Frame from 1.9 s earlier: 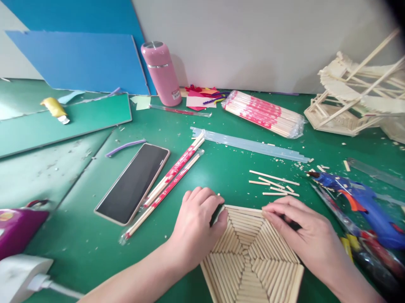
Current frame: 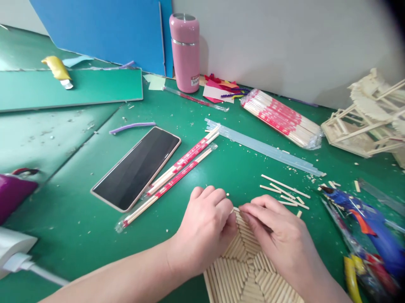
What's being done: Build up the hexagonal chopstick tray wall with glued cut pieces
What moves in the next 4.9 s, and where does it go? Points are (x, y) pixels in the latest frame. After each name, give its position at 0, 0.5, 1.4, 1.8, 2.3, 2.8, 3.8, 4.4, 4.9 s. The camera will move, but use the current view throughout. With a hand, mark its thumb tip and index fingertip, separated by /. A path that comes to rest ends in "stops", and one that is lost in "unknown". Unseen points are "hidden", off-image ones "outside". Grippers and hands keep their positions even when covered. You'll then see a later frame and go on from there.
short cut chopstick piece: (236, 209) (236, 208) (256, 213) (255, 213) (256, 213) (256, 213) (256, 213) (254, 213) (263, 215)
left hand: (229, 209)/(227, 222) (229, 210)/(227, 221) (235, 210)/(238, 214) (234, 209)/(237, 213) (238, 209)/(241, 209) (238, 206)/(241, 212) (238, 208)/(241, 213) (235, 212)/(240, 199) (255, 215)/(259, 219)
right hand: (249, 214)/(238, 216) (250, 214)/(240, 222) (284, 223)/(273, 225) (282, 221)/(273, 225) (280, 220)/(272, 225) (280, 221)/(273, 224) (281, 219)/(271, 224) stops

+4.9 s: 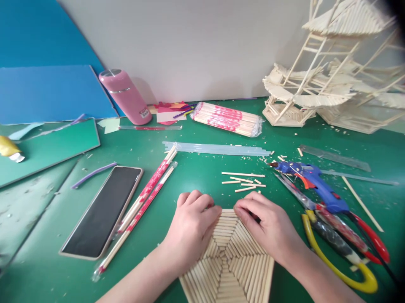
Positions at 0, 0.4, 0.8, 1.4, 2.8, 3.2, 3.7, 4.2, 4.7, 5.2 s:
short cut chopstick piece: (226, 210) (230, 209) (229, 209) (218, 211) (214, 214) (214, 213) (214, 213) (229, 213) (231, 212) (227, 211)
left hand: (217, 213)/(225, 215) (217, 211)/(223, 220) (217, 211)/(224, 215) (209, 214)/(215, 204) (198, 222)/(206, 224) (203, 215)/(207, 221) (202, 213)/(207, 221) (219, 213)/(221, 210) (221, 212)/(221, 217) (216, 212)/(219, 216)
right hand: (240, 209)/(234, 213) (256, 194)/(245, 189) (245, 205)/(239, 204) (233, 212)/(225, 212) (231, 213)/(226, 215) (232, 212)/(226, 216) (231, 212)/(225, 216) (249, 197)/(244, 198) (246, 204)/(241, 205) (244, 211)/(241, 217)

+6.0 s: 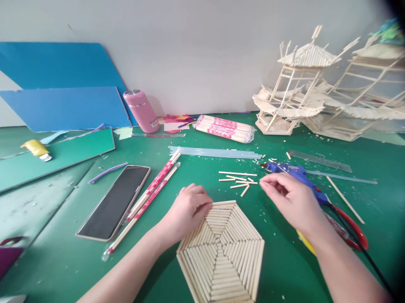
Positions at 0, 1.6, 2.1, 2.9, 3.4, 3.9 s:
blue hot glue gun: (296, 175) hidden hidden (254, 207) (250, 205) (250, 206)
short cut chopstick piece: (223, 202) (211, 185) (209, 181) (200, 184) (201, 185) (196, 182)
left hand: (211, 202)/(212, 212) (203, 196)/(207, 204) (204, 194)/(205, 205) (199, 202)/(199, 207) (199, 202)/(200, 208) (198, 199)/(198, 206)

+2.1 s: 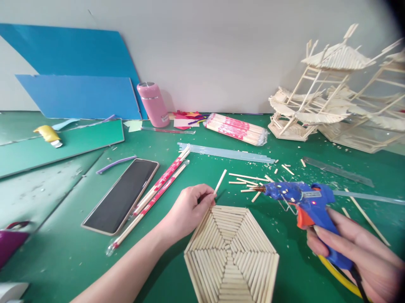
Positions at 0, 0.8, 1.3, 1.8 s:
short cut chopstick piece: (220, 182) (211, 183) (212, 185) (207, 182)
left hand: (215, 195)/(215, 206) (209, 203)/(209, 208) (209, 203)/(210, 209) (209, 199)/(208, 207)

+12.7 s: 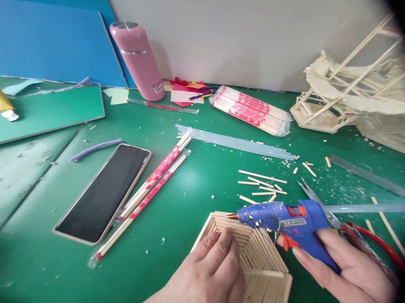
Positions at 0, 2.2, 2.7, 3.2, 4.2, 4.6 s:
blue hot glue gun: hidden hidden (288, 221) (294, 223) (305, 225) (302, 223)

